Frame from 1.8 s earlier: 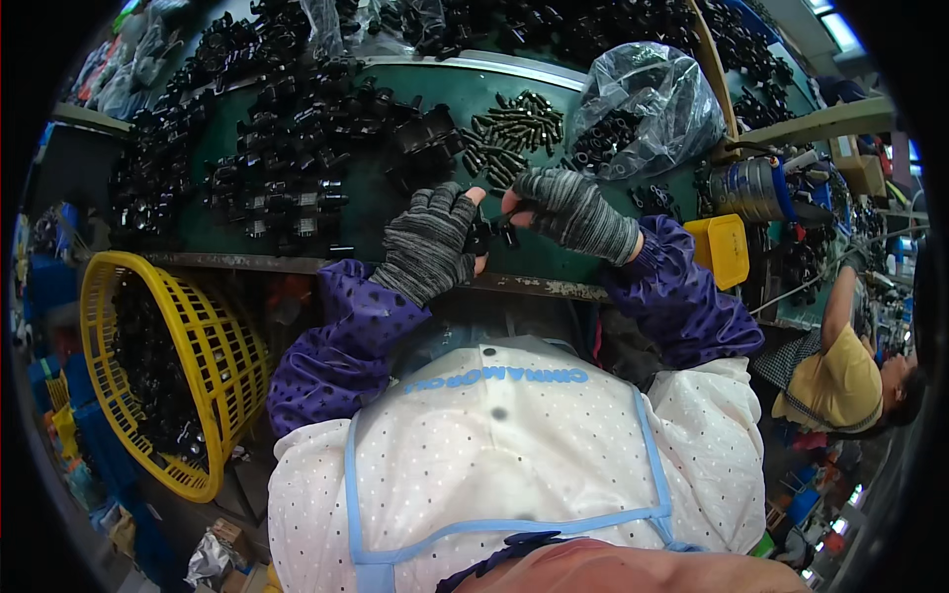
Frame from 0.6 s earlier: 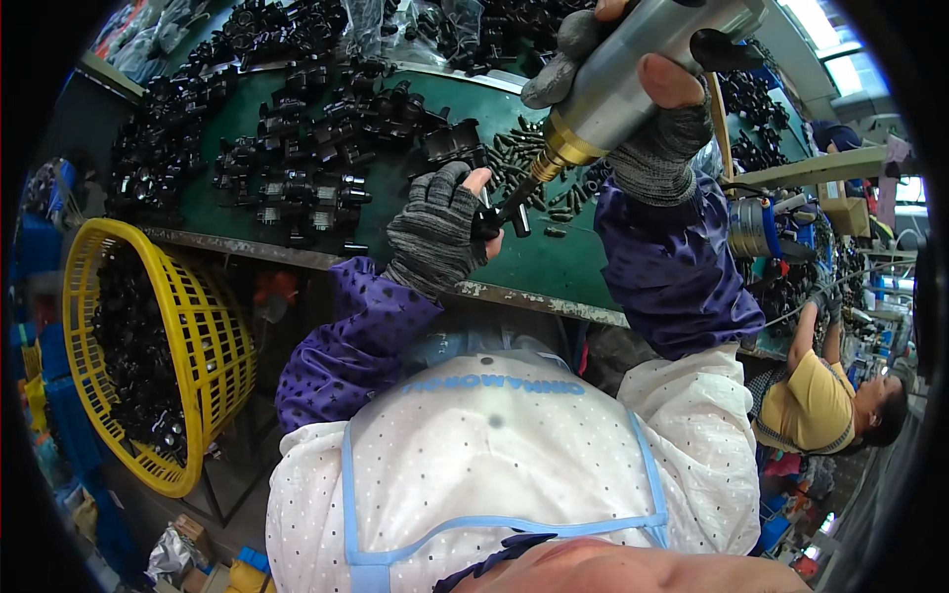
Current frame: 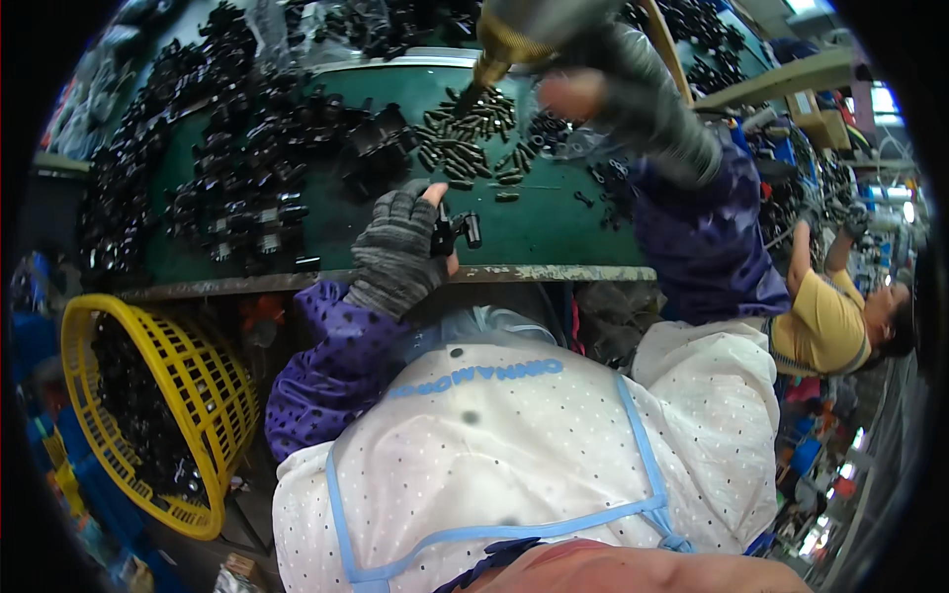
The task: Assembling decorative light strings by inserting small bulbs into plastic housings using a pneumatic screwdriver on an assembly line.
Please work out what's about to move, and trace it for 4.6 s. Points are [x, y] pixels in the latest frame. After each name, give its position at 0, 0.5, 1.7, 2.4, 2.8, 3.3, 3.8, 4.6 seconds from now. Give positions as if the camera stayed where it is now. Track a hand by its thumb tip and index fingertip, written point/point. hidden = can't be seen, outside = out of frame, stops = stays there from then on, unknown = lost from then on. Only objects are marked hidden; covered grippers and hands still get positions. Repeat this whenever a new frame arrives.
silver pneumatic screwdriver: [537, 21] hidden outside stops
black plastic housing: [448, 231] [447, 233] [443, 227] [433, 216] [446, 225] [447, 226] [471, 189] hidden
black plastic housing: [378, 145] [378, 145] [378, 145] [378, 145] [378, 145] [378, 145] [378, 145] [389, 207]
small black plastic cap: hidden hidden hidden [491, 168] [448, 165] [445, 176] hidden hidden
left hand: [442, 245]/[440, 186] [441, 250]/[449, 209] [444, 248]/[464, 215] [435, 233]/[428, 188] [428, 226]/[450, 199] [435, 232]/[442, 195] [444, 196]/[466, 169] [396, 243]/[362, 200]
right hand: [566, 121]/[519, 43] [551, 198]/[553, 185] [484, 211]/[462, 203] [498, 176]/[485, 153] [449, 186]/[442, 161] [445, 187]/[446, 165] [481, 176]/[470, 141] [549, 55]/[546, 31]

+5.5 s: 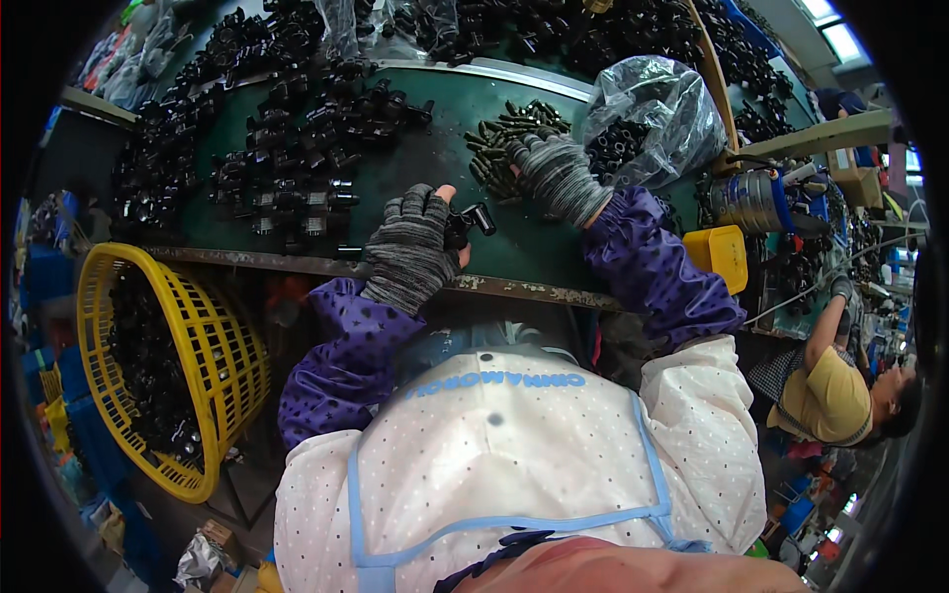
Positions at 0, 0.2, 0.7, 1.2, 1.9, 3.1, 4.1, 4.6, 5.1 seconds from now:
silver pneumatic screwdriver: [598, 4] [598, 4] [598, 4] [598, 4] [598, 4] [591, 37] hidden hidden hidden
black plastic housing: [455, 228] [453, 222] [466, 220] [471, 220] [478, 198] [465, 194] [471, 222] stops
left hand: [453, 245]/[447, 188] [447, 239]/[444, 182] [459, 236]/[465, 180] [470, 232]/[474, 177] [477, 222]/[480, 162] [462, 202]/[457, 147] [460, 237]/[478, 191] [463, 249]/[479, 209] [465, 246]/[495, 217]
right hand: [518, 171]/[520, 155] [514, 193]/[499, 173] [496, 221]/[484, 191] [493, 229]/[496, 205] [512, 209]/[505, 191] [548, 20]/outside [628, 206]/[639, 197] [518, 207]/[513, 202] [495, 211]/[488, 203]

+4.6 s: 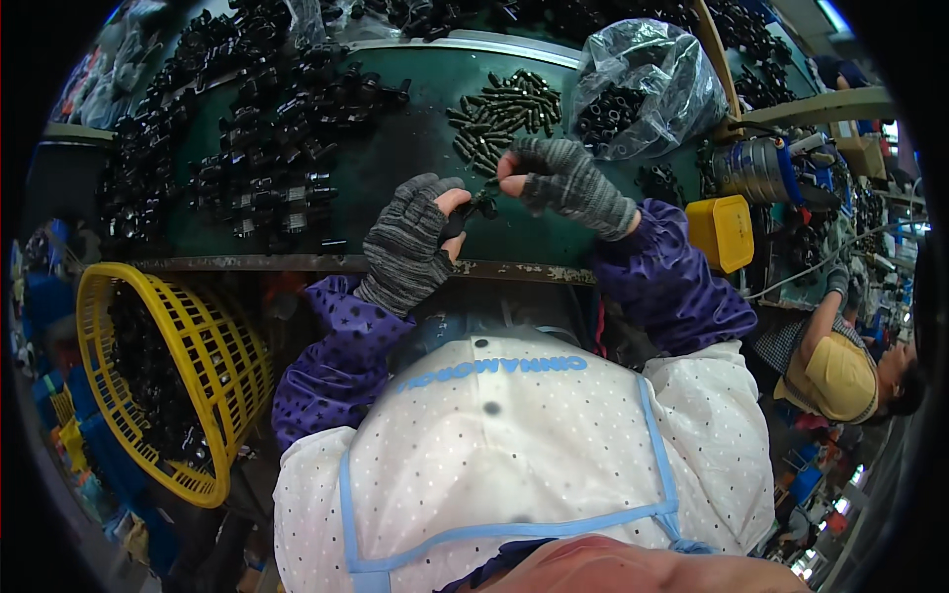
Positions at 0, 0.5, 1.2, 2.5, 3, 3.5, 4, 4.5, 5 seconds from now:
black plastic housing: [461, 216] [463, 210] [467, 213] [456, 214] [445, 201] [579, 67] [456, 151] hidden hidden
black plastic housing: [302, 205] [302, 205] [302, 205] [302, 205] [302, 205] [302, 205] [302, 205] [304, 171] [399, 207]
left hand: [452, 233]/[464, 191] [454, 230]/[482, 198] [451, 233]/[472, 197] [446, 218]/[448, 170] [437, 207]/[437, 152] [354, 193]/[328, 152] [455, 126]/[438, 90] [352, 179]/[323, 140] [388, 205]/[363, 188]
right hand: [507, 186]/[501, 180] [483, 190]/[476, 182] [581, 126]/[588, 107] [459, 178]/[460, 161] [480, 180]/[476, 135] [594, 54]/[575, 61] [461, 157]/[466, 132] [612, 1]/[602, 5] [552, 106]/[546, 88]

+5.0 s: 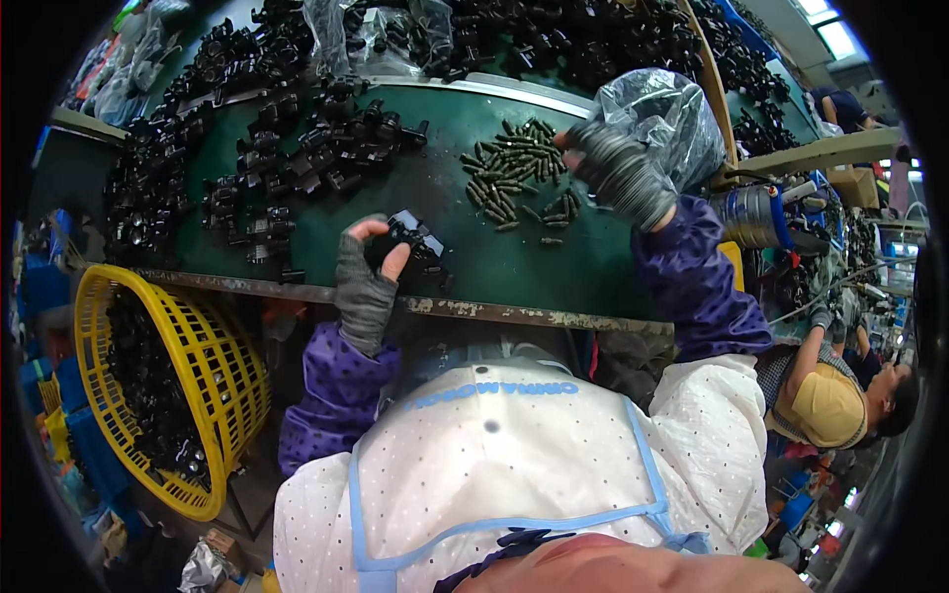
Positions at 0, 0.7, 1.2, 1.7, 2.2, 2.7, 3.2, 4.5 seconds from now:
silver pneumatic screwdriver: [572, 40] [572, 40] [572, 40] [606, 69] [607, 91] hidden hidden hidden
black plastic housing: [415, 249] [451, 249] [471, 242] [474, 232] [490, 239] [465, 251] [466, 259] [459, 257]
left hand: [405, 247]/[382, 227] [450, 269]/[449, 206] [470, 248]/[463, 189] [475, 241]/[468, 179] [486, 245]/[484, 181] [450, 267]/[471, 217] [455, 278]/[472, 235] [459, 275]/[482, 246]
right hand: [565, 160]/[560, 141] [484, 223]/[480, 205] [653, 89]/[644, 42] [589, 91]/[561, 1] [587, 96]/[556, 7] [653, 232]/[652, 218] [654, 224]/[658, 216] [495, 243]/[482, 220]

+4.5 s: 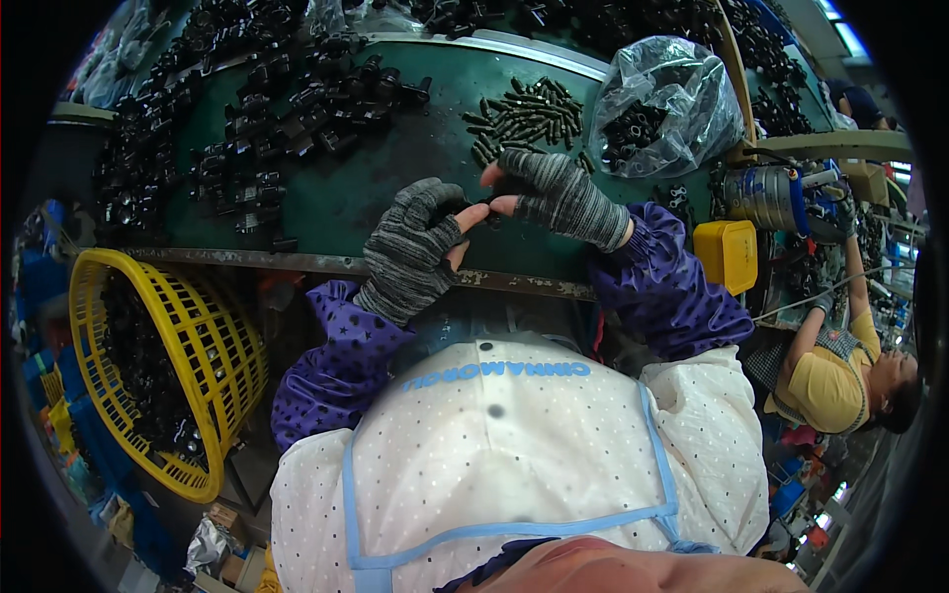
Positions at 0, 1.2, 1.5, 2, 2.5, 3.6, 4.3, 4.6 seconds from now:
black plastic housing: [258, 202] [258, 202] [258, 202] [258, 202] [258, 202] [275, 223] [451, 228] [457, 213]
left hand: [461, 239]/[486, 208] [454, 230]/[450, 178] [452, 228]/[472, 194] [464, 234]/[474, 200] [463, 215]/[473, 188] [284, 225]/[272, 188] [436, 235]/[450, 170] [448, 230]/[453, 162]
right hand: [500, 204]/[487, 179] [608, 156]/[610, 139] [512, 193]/[498, 166] [479, 191]/[482, 169] [473, 174]/[481, 143] [632, 29]/[626, 19] [537, 140]/[525, 121] [507, 186]/[500, 167]

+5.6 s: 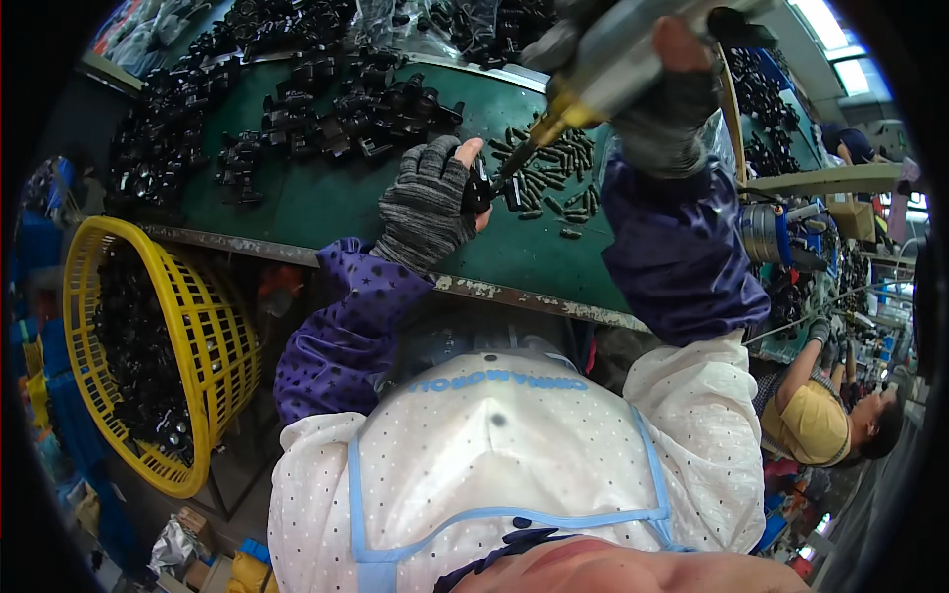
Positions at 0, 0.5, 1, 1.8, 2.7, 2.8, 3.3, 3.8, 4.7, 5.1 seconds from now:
silver pneumatic screwdriver: [623, 56] [614, 83] hidden hidden hidden hidden hidden outside stops
black plastic housing: [482, 193] [509, 208] [494, 231] [488, 232] [496, 229] [494, 227] [492, 233] [502, 236] [534, 201] hidden
left hand: [477, 206]/[475, 142] [498, 216]/[504, 147] [467, 247]/[496, 209] [474, 246]/[506, 222] [469, 246]/[498, 215] [473, 245]/[496, 204] [480, 223]/[473, 196] unknown
right hand: [668, 31]/outside [652, 62]/outside [645, 256]/[637, 232] [515, 213]/[514, 205] [585, 200]/[585, 173] [617, 179]/[630, 158] [533, 210]/[526, 186] [509, 202]/[513, 182] [544, 195]/[528, 165] [687, 9]/[675, 8]

